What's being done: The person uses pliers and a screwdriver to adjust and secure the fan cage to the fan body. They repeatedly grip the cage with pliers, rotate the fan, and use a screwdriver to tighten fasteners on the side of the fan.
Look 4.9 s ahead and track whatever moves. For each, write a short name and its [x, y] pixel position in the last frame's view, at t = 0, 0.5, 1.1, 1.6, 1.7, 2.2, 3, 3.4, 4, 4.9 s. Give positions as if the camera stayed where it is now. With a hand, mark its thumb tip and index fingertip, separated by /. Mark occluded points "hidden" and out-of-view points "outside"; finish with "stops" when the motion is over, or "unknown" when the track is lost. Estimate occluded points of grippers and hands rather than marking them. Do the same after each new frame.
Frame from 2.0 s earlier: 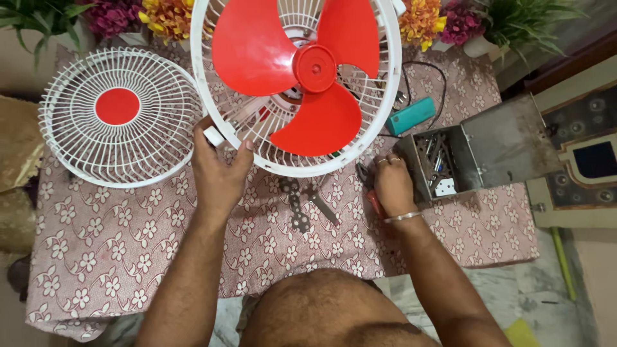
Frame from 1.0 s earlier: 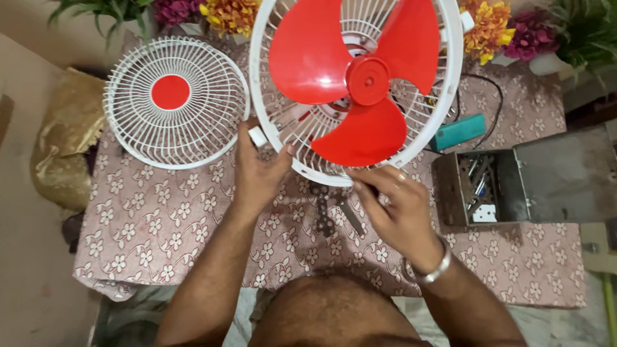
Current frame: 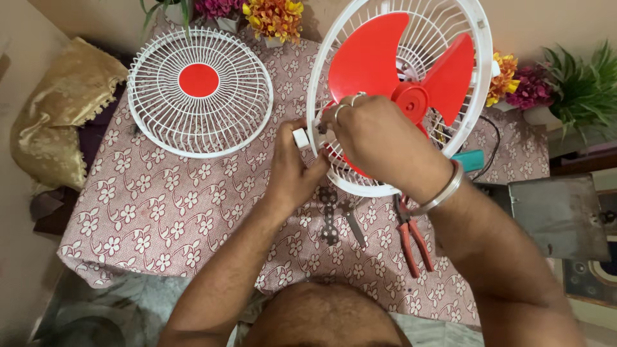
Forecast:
flat dark metal spanner: [354, 224] [354, 224] [354, 224] [354, 224] [354, 224] [354, 224] [353, 216] [353, 211] [284, 201] [303, 166]
left hand: [324, 155]/[305, 123] [325, 153]/[305, 123] [322, 152]/[306, 125] [323, 151]/[304, 124] [323, 150]/[304, 123] [316, 158]/[293, 117] [361, 252]/[361, 233] [356, 241]/[354, 233] [277, 201]/[287, 219] [294, 166]/[310, 189]
right hand: [337, 129]/[335, 124] [332, 122]/[336, 122] [337, 131]/[329, 124] [339, 144]/[328, 126] [338, 147]/[328, 128] [344, 144]/[331, 128] [345, 145]/[328, 125] [345, 147]/[329, 126] [342, 143]/[332, 129] [340, 148]/[329, 132]

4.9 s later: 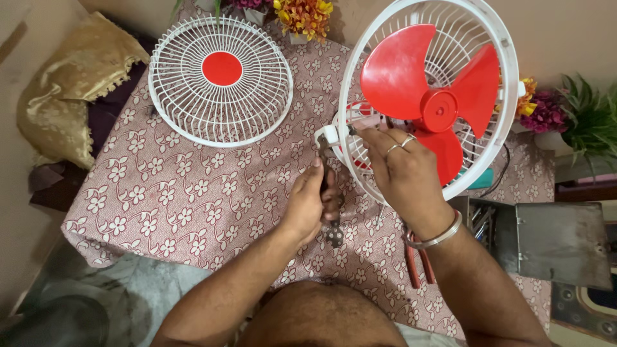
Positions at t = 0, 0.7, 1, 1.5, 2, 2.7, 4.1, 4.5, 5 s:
flat dark metal spanner: [323, 162] [327, 162] [322, 149] [323, 145] [321, 145] [322, 143] [323, 148] [326, 149] [322, 145]
small thin metal screwdriver: [354, 130] [353, 132] [356, 133] [357, 134] [357, 139] [364, 137] [374, 131] [367, 128] [361, 140]
left hand: [315, 161]/[328, 185] [320, 156]/[333, 179] [314, 153]/[318, 153] [316, 150]/[327, 121] [317, 152]/[327, 130] [316, 148]/[331, 131] [358, 154]/[329, 135] [357, 154]/[329, 133] [351, 150]/[327, 129]
right hand: [370, 146]/[362, 129] [371, 147]/[361, 131] [373, 147]/[363, 130] [375, 148]/[367, 133] [369, 172]/[361, 147] [389, 162]/[377, 141] [389, 140]/[384, 128] [377, 134]/[374, 123] [377, 156]/[367, 136]

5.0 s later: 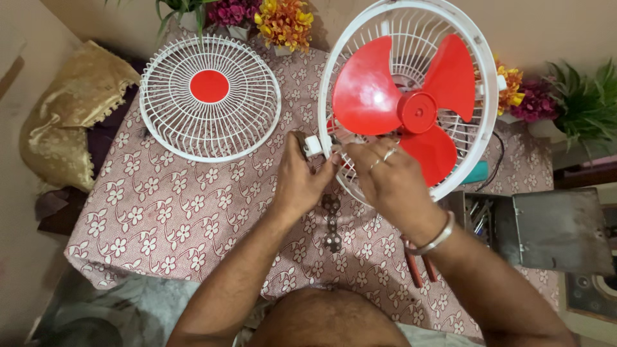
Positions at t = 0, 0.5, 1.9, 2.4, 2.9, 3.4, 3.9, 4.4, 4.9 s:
white table fan with red blades: [408, 106] [410, 106] [413, 117] [413, 117] [413, 117] [413, 117] [413, 117] [420, 119] [417, 126]
flat dark metal spanner: [307, 154] [308, 158] [298, 199] [317, 202] [316, 203] [312, 206] [324, 211] stops
small thin metal screwdriver: [340, 147] [339, 151] [396, 233] [393, 251] [386, 249] [387, 247] [428, 239] [399, 196] [491, 180]
left hand: [336, 156]/[311, 138] [336, 156]/[310, 134] [296, 203]/[298, 184] [309, 208]/[307, 194] [306, 207]/[305, 193] [305, 212]/[303, 194] [295, 190]/[300, 179] [328, 42]/[342, 69] [321, 85]/[339, 102]
right hand: [358, 161]/[346, 143] [358, 187]/[347, 162] [403, 249]/[402, 239] [387, 266]/[393, 254] [386, 257]/[393, 251] [398, 261]/[399, 250] [429, 247]/[429, 234] [402, 207]/[407, 203] [519, 183]/[513, 173]

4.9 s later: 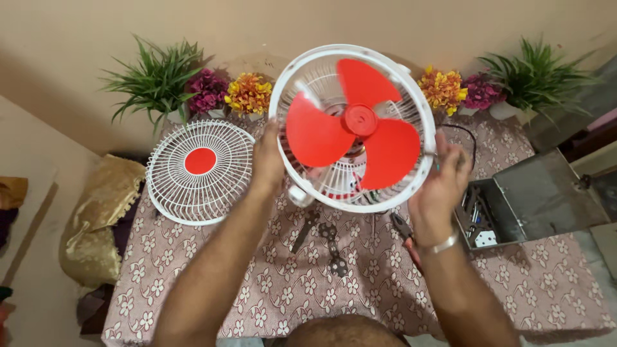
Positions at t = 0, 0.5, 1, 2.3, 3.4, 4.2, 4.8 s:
white table fan with red blades: [353, 128] [324, 119] [327, 120] [340, 114] [341, 119] [338, 130] [346, 138]
small thin metal screwdriver: [436, 154] [400, 91] [430, 77] [354, 173] [350, 186] [357, 194] [361, 191]
left hand: [271, 120]/[293, 130] [269, 175]/[289, 172] [273, 176]/[290, 173] [303, 161]/[286, 142] [298, 165]/[283, 148] [355, 222]/[344, 185] [359, 217]/[356, 198]
right hand: [457, 149]/[451, 143] [408, 75]/[403, 78] [424, 77]/[421, 74] [358, 179]/[357, 169] [362, 194]/[360, 186] [366, 206]/[357, 187] [368, 196]/[360, 182]

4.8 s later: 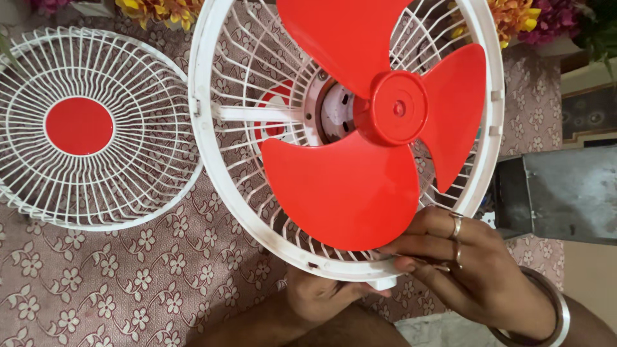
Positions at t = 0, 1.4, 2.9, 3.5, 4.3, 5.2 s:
white table fan with red blades: [357, 116] [413, 137] [431, 191] [419, 188] [408, 202] [418, 199]
red-handled pliers: outside outside [424, 261] outside outside outside
small thin metal screwdriver: [393, 256] [407, 252] hidden hidden hidden hidden
left hand: [381, 284]/[382, 262] [445, 343]/[427, 295] [423, 281]/[490, 270] [432, 286]/[486, 264] [439, 309]/[476, 284] [439, 299]/[474, 276]
right hand: [404, 265]/[395, 243] [411, 261]/[409, 243] [434, 276]/[415, 267] outside/[391, 335] [383, 345]/outside [390, 344]/outside

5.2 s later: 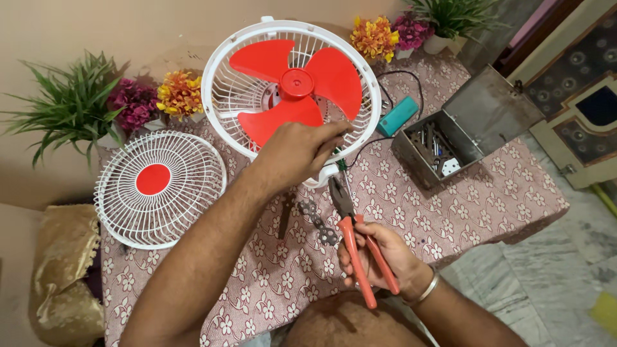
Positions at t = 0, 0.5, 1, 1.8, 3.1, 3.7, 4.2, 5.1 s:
red-handled pliers: [353, 229] [351, 229] [351, 227] [356, 224] [351, 226] [342, 228] stops
right hand: [361, 224]/[364, 243] [359, 228]/[345, 242] [362, 229]/[347, 238] [369, 227]/[339, 231] [352, 236]/[340, 243] [345, 246]/[333, 245] [344, 237]/[336, 248] [342, 243]/[340, 249]

